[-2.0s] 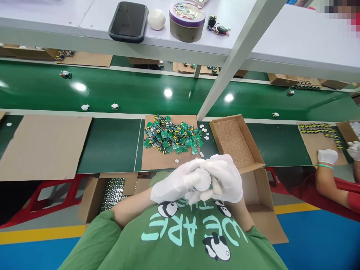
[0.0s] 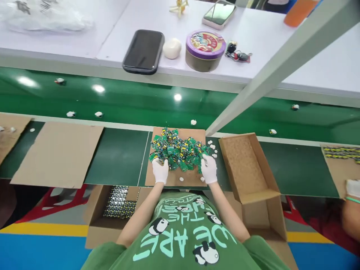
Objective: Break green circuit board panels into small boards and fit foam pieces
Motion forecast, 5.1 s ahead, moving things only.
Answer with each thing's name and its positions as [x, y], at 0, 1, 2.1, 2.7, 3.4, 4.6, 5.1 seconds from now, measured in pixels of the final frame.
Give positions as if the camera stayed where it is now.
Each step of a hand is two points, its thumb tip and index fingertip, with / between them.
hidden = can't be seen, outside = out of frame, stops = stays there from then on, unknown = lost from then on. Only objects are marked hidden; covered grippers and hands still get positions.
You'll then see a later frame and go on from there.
small green circuit board: [160, 160] [171, 189] hidden [199, 238] outside outside outside
small white foam piece: [202, 178] [199, 189] [199, 210] [207, 224] [209, 239] [208, 269] outside
left hand: [166, 160]/[158, 158] [168, 171]/[175, 165] unknown
right hand: [203, 159]/[202, 155] [203, 190]/[201, 177] [201, 202]/[201, 194] [206, 214]/[206, 196] [202, 221]/[209, 217] [209, 253]/[208, 244] [201, 253]/[205, 230]

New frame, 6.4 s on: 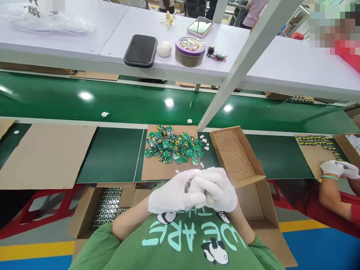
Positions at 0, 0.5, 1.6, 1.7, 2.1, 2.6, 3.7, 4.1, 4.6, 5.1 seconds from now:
small green circuit board: [197, 187] [199, 188] hidden hidden [181, 115] stops
small white foam piece: [197, 189] [194, 188] hidden hidden [181, 114] stops
small green circuit board: hidden hidden hidden hidden [151, 151] [156, 155] [175, 163] [188, 163] [200, 169] [207, 174]
small white foam piece: hidden hidden hidden hidden hidden [201, 162] [193, 159] [199, 165] [207, 166] [204, 171]
left hand: [208, 199]/[205, 202] [200, 181]/[205, 196] [153, 162]/[148, 158] [152, 160]/[146, 152] [153, 154]/[152, 148] [156, 151]/[160, 148] [175, 159]/[178, 156] [182, 159]/[190, 152] [195, 165]/[201, 158] [199, 171]/[204, 160]

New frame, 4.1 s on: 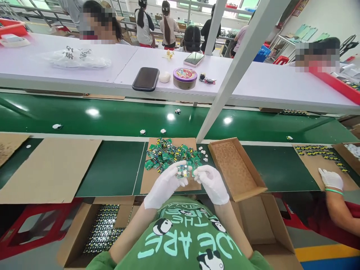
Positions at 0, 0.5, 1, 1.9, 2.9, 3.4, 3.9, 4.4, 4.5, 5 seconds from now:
small green circuit board: [184, 172] [194, 176] [200, 181] [206, 192] [199, 190] [199, 196] [201, 192] [199, 194] [199, 193] [202, 195]
small white foam piece: [195, 173] [200, 173] [198, 178] [199, 189] hidden hidden [196, 189] hidden hidden hidden
left hand: [178, 167]/[186, 162] [189, 173]/[196, 166] [192, 177]/[198, 167] [204, 184]/[205, 197] unknown
right hand: [200, 175]/[198, 171] [199, 182]/[199, 173] [198, 181]/[197, 169] [195, 201]/[200, 182] [198, 203]/[195, 182] [199, 205]/[193, 185] [195, 200]/[194, 177] [194, 204]/[193, 182] [194, 204]/[192, 185] [196, 209]/[195, 184]

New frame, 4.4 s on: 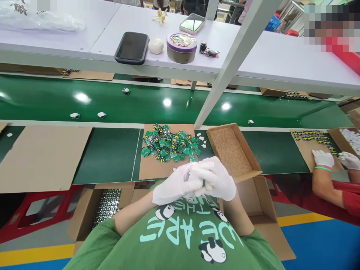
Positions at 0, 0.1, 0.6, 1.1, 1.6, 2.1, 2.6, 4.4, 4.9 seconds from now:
small green circuit board: [198, 182] [198, 181] [202, 184] [205, 190] [211, 194] [204, 188] hidden [176, 122] [176, 122]
small white foam piece: hidden hidden hidden [202, 187] [209, 193] hidden hidden [176, 122] [176, 122]
left hand: [209, 184]/[205, 192] [209, 185]/[207, 190] [209, 182]/[208, 192] [204, 182]/[214, 188] [213, 193]/[211, 206] [208, 186]/[212, 189] [179, 179]/[184, 177] [208, 188]/[204, 187] [230, 167]/[223, 170]
right hand: [193, 193]/[192, 171] [193, 192]/[191, 174] [195, 197]/[194, 172] [207, 205]/[203, 176] [211, 209]/[201, 181] [201, 202]/[193, 176] [179, 180]/[172, 166] unknown

